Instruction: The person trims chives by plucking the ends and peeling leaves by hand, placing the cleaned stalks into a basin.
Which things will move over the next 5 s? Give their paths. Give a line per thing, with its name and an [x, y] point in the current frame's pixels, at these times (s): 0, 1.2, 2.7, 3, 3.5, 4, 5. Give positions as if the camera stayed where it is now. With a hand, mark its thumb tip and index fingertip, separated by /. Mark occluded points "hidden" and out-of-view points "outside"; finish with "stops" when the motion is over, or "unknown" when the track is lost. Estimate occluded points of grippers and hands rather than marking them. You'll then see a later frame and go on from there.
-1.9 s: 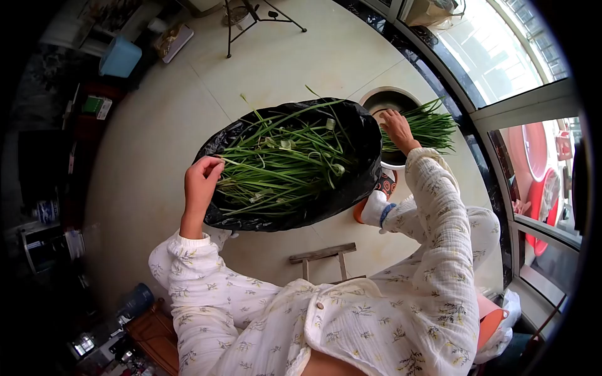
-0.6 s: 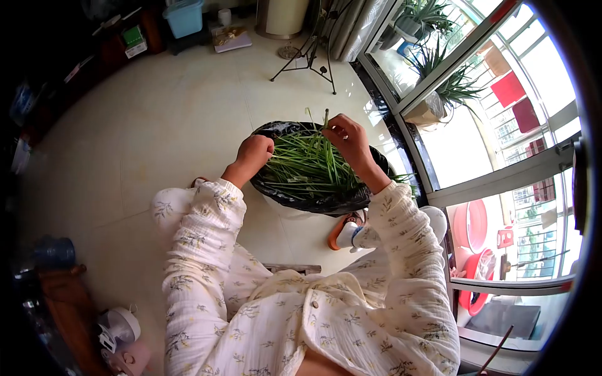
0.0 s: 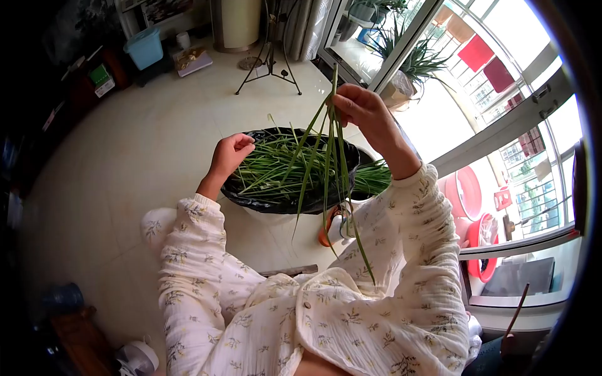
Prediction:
green chive stalk: [334, 155] [314, 195] [300, 191] [300, 193] [297, 187] [295, 182] [326, 162]
left hand: [253, 146]/[252, 143] [271, 157]/[271, 150] [287, 155]/[289, 158] [280, 152]/[277, 155] [293, 165]/[293, 170] [300, 176]/[304, 180] [303, 194]/[306, 199]
right hand: [338, 98]/[330, 106] [301, 160]/[300, 169] [296, 162]/[288, 171] [298, 160]/[288, 170] [304, 155]/[296, 158] [308, 146]/[302, 149] [361, 118]/[356, 118]

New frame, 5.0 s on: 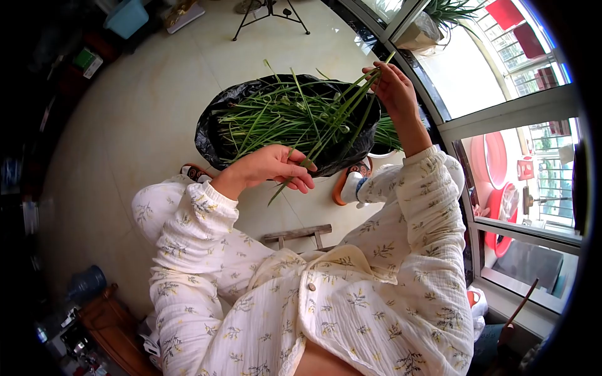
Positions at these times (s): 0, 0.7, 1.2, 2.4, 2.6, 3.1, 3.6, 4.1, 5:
green chive stalk: [337, 122] [348, 112] [377, 95] [483, 97] [432, 105] [389, 120] hidden hidden hidden
left hand: [307, 168]/[312, 171] [294, 126]/[302, 141] [281, 133]/[278, 132] [280, 147]/[283, 113] [277, 135]/[280, 104] [272, 111]/[274, 89] [249, 107]/[244, 104] [236, 148]/[233, 143] [225, 142]/[221, 141]
right hand: [385, 65]/[377, 64] [402, 68]/[396, 68] [435, 76]/[429, 73] [475, 78]/[475, 74] [407, 106]/[405, 104] [363, 128]/[363, 129] [382, 82]/[381, 81] [268, 130]/[263, 126] [265, 130]/[262, 124]

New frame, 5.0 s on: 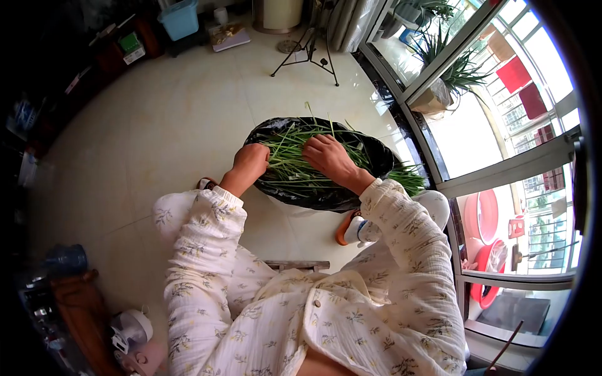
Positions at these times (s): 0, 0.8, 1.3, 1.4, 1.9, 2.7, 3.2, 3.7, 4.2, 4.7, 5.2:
green chive stalk: hidden [335, 139] [348, 152] [349, 153] [360, 155] [347, 165] [371, 145] [373, 134] [388, 139] [435, 150] [400, 169]
left hand: [265, 163]/[262, 161] [313, 128]/[313, 124] [311, 121]/[308, 122] [306, 119]/[303, 120] [296, 139]/[296, 136] [324, 135]/[325, 135] [301, 148]/[297, 144] [355, 166]/[364, 173] [344, 192]/[344, 200] [327, 176]/[326, 175] [317, 163]/[321, 155]
right hand: [308, 159]/[307, 154] [328, 140]/[336, 135] [339, 147]/[341, 147] [342, 149]/[344, 149] [356, 146]/[356, 150] [336, 147]/[336, 151] [376, 117]/[367, 123] [397, 99]/[389, 100] [421, 105]/[414, 103] [464, 130]/[460, 129] [385, 175]/[385, 175]

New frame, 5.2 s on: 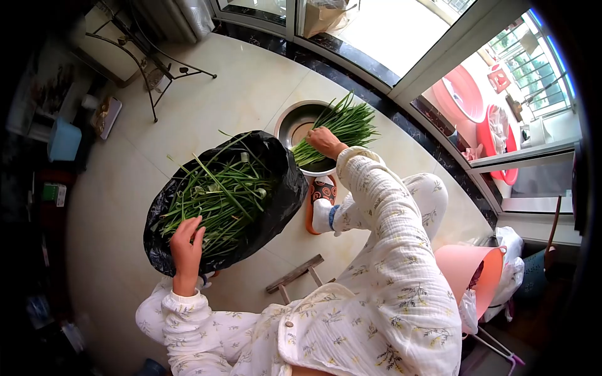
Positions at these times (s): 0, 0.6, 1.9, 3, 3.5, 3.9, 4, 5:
green chive stalk: hidden hidden [194, 231] [199, 218] [188, 224] [186, 235] [187, 236] [197, 239]
left hand: [202, 230]/[200, 218] [174, 218]/[170, 212] [160, 234]/[156, 229] [152, 225]/[154, 223] [166, 234]/[160, 226] [161, 226]/[161, 221] [159, 226]/[161, 222] [128, 229]/[131, 225]
right hand: [312, 141]/[312, 141] [296, 138]/[296, 134] [185, 233]/[183, 228] [195, 220]/[195, 213] [183, 220]/[181, 214] [169, 237]/[169, 228] [167, 239]/[168, 230] [177, 228]/[181, 230]

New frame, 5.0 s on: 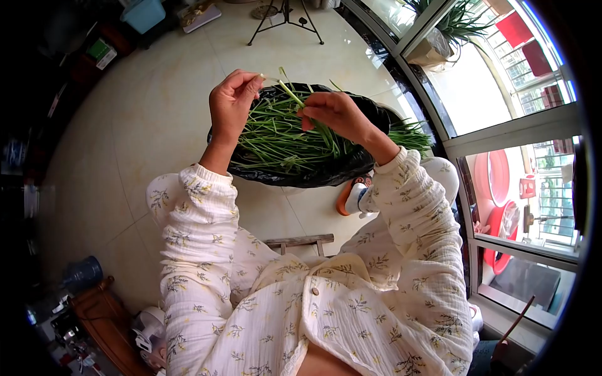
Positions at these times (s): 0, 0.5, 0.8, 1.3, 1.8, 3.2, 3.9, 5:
green chive stalk: [322, 130] [339, 103] [367, 67] [358, 85] [376, 83] [386, 58] [366, 68] [367, 80]
left hand: [262, 78]/[263, 80] [263, 119]/[253, 120] [290, 100]/[295, 93] [294, 105]/[322, 131] [312, 142]/[319, 150] [280, 117]/[287, 117] [288, 106]/[292, 94] [298, 112]/[300, 116]
right hand: [307, 111]/[303, 117] [343, 76]/[339, 73] [430, 37]/[413, 29] [436, 46]/[424, 40] [441, 52]/[430, 46] [458, 63]/[451, 58] [443, 58]/[434, 52] [435, 57]/[426, 52]

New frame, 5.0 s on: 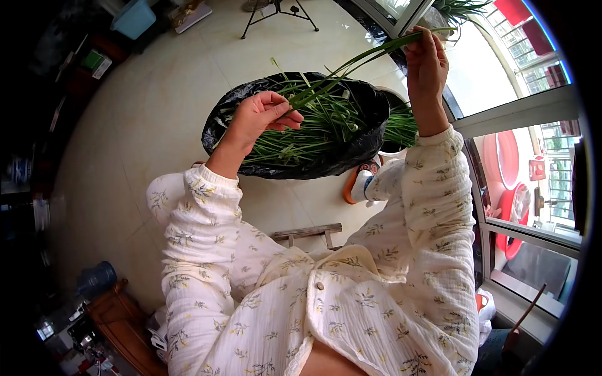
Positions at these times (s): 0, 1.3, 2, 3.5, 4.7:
green chive stalk: [356, 62] [396, 117] hidden hidden hidden
green chive stalk: hidden hidden hidden [278, 90] [290, 106]
left hand: [286, 103]/[289, 106] [264, 96]/[265, 89] [220, 105]/[223, 100] [271, 82]/[270, 77] [264, 76]/[263, 74]
right hand: [429, 33]/[418, 28] [373, 124]/[374, 125] [301, 93]/[301, 90] [276, 68]/[278, 69] [290, 91]/[291, 87]

